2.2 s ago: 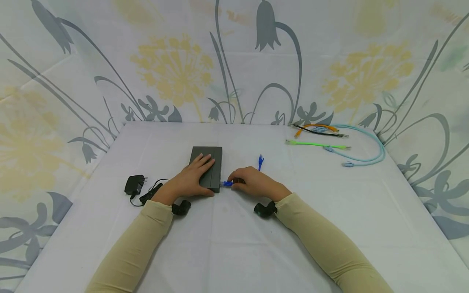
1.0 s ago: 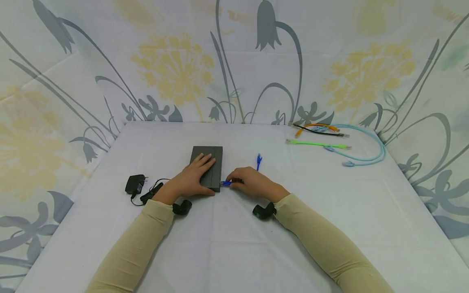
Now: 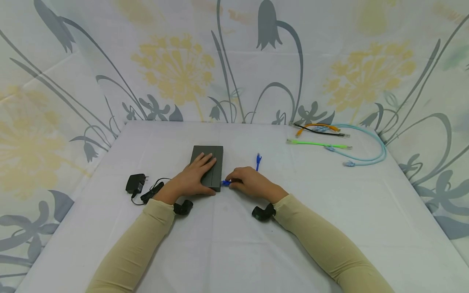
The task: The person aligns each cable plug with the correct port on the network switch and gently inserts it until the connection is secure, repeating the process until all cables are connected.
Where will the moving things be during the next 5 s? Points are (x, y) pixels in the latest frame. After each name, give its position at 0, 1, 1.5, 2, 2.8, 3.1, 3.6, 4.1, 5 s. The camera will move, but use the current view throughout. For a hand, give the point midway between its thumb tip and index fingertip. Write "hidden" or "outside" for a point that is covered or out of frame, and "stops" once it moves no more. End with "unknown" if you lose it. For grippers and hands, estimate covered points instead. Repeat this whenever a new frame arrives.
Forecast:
right hand: (229, 184) (227, 184) (228, 184) (229, 184) (238, 176) (243, 170) (252, 163) (259, 159) (272, 151)

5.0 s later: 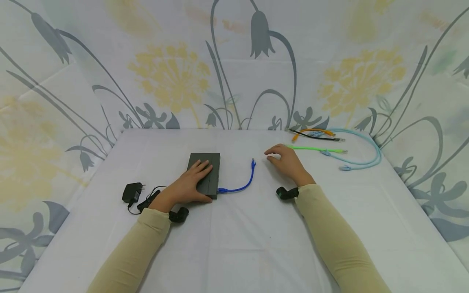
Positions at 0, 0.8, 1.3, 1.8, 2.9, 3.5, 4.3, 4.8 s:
neon green ethernet cable: (315, 149) (315, 149) (315, 149) (317, 150) (316, 148) (314, 148) (305, 151) (297, 157)
right hand: (268, 156) (280, 149) (287, 146) (290, 146) (289, 145) (285, 146) (275, 149) (268, 153)

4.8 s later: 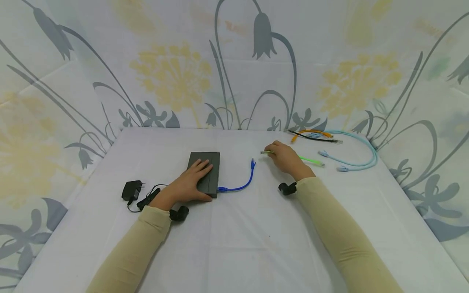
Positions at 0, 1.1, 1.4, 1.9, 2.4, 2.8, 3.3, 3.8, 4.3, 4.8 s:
neon green ethernet cable: (297, 157) (286, 165) (286, 167) (282, 169) (280, 172) (277, 174) (273, 175) (269, 176) (265, 177) (261, 179)
right hand: (268, 153) (259, 161) (258, 163) (256, 168) (253, 171) (250, 173) (246, 174) (243, 175) (239, 177) (235, 178)

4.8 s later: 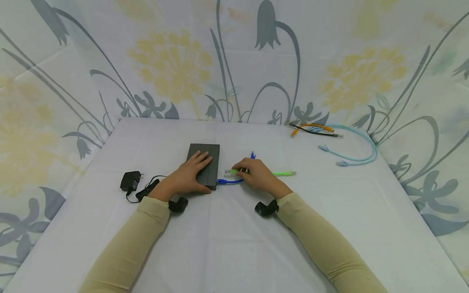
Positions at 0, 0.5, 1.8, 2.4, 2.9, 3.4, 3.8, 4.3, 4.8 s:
neon green ethernet cable: (261, 173) (257, 175) (255, 177) stops
right hand: (235, 172) (231, 174) (228, 176) stops

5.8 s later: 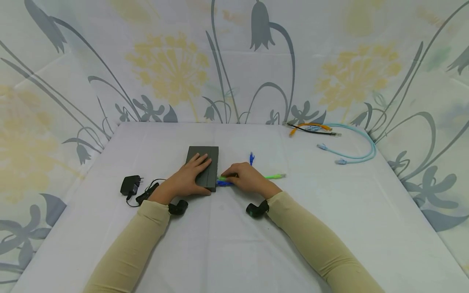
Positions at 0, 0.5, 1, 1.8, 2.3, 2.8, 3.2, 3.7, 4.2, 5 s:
right hand: (226, 178) (228, 177) (233, 172) (249, 156) (257, 145) (265, 136) (274, 131) (279, 124) (286, 122) (290, 125)

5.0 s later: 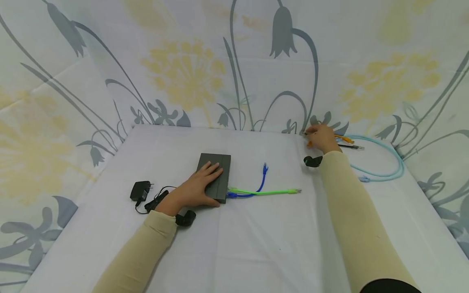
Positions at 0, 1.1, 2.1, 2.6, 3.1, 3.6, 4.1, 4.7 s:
short black ethernet cable: (339, 146) (339, 146) (336, 149) (334, 151) (329, 154) (324, 157) (323, 159) (319, 159)
right hand: (308, 134) (309, 137) (306, 140) (303, 143) (298, 146) (293, 151) (289, 152) (286, 151)

